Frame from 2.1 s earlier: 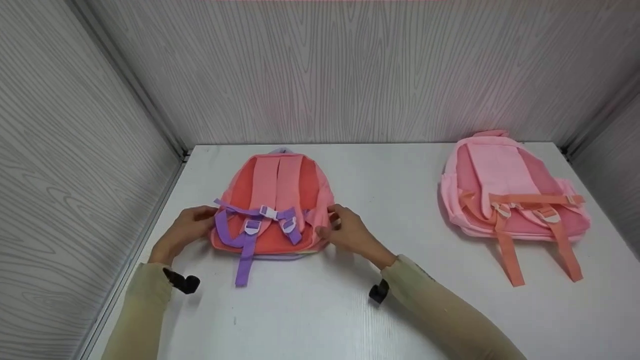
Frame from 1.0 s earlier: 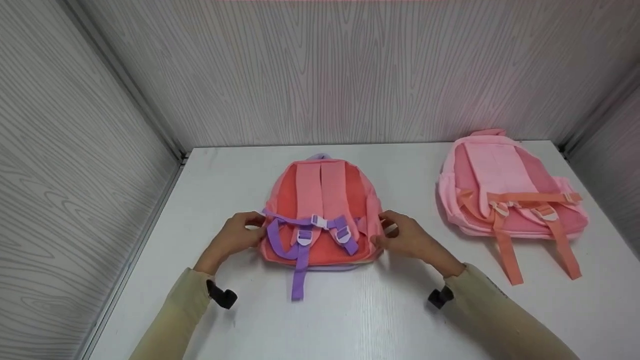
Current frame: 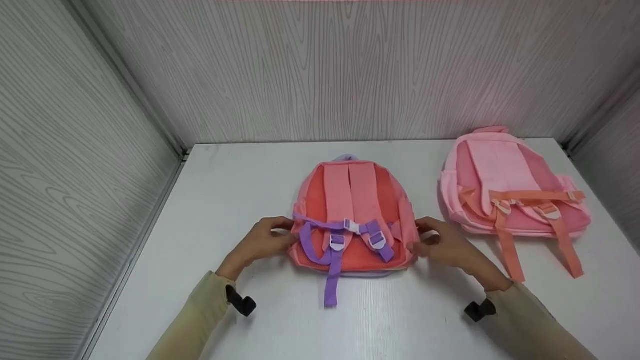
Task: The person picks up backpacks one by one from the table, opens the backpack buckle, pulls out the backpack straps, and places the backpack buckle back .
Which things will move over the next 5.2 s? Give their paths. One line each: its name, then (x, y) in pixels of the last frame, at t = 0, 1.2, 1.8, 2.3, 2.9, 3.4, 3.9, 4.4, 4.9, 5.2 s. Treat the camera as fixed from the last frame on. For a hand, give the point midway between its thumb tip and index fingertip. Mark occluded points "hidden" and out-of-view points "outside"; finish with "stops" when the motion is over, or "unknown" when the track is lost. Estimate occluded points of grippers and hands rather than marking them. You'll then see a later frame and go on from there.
coral backpack with purple straps: (353, 217) (374, 218) stops
purple chest strap with white buckle: (348, 226) (370, 226) (369, 226) (369, 226) (370, 226) (369, 226) (369, 226) (368, 222) stops
left hand: (296, 227) (309, 217) (323, 207) (345, 210) (366, 219) stops
right hand: (404, 232) (428, 228) (411, 217) (392, 215) (375, 222) (370, 227) (370, 224) (370, 221) stops

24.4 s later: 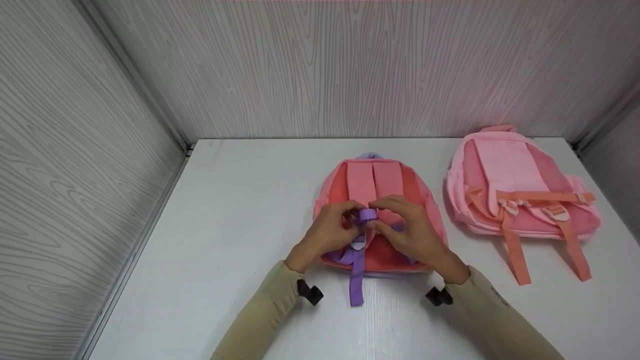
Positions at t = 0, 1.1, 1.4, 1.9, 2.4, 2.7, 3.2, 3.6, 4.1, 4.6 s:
purple chest strap with white buckle: (368, 215) (371, 213) (367, 212) (374, 214) (380, 214) (380, 215) (386, 213) (394, 213) (399, 213) (399, 214)
left hand: (361, 215) (363, 216) (364, 217) (364, 216) (370, 218) (373, 216) stops
right hand: (365, 211) (369, 209) (369, 208) (376, 205) (382, 205) (380, 206) (394, 203) (412, 201) (424, 202) (432, 205)

